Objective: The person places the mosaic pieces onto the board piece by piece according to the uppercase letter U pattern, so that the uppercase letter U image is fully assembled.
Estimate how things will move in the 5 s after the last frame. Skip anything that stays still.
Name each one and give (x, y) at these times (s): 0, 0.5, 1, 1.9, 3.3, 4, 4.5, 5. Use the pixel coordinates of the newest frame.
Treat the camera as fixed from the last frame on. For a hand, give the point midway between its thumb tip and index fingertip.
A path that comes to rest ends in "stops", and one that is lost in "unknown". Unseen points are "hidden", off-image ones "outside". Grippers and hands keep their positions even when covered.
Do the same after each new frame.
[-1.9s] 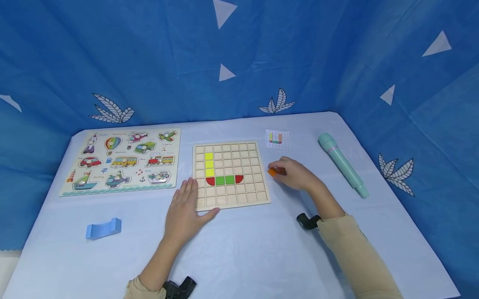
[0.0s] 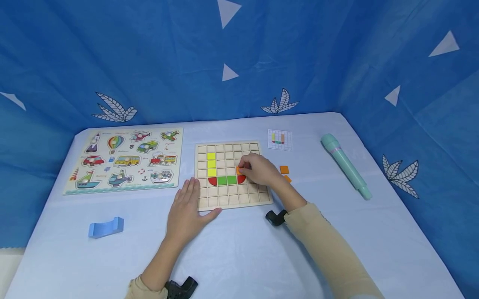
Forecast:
orange square mosaic piece: (284, 169) (284, 169) (284, 169) (248, 162) (239, 163) stops
orange square mosaic piece: (287, 179) (287, 179) (287, 179) (287, 179) (287, 179) (285, 179) (285, 174) (268, 155)
right hand: (238, 171) (252, 168) (285, 168) (249, 161) (263, 161) (285, 182) (284, 175) (266, 155)

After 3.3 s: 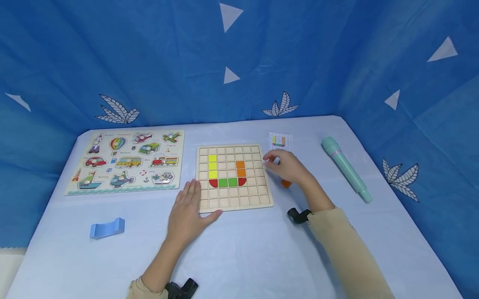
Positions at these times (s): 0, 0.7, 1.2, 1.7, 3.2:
orange square mosaic piece: (286, 183) (285, 181) (285, 176) (268, 157) (238, 156)
right hand: (264, 163) (286, 184) (284, 177) (267, 157) (236, 155)

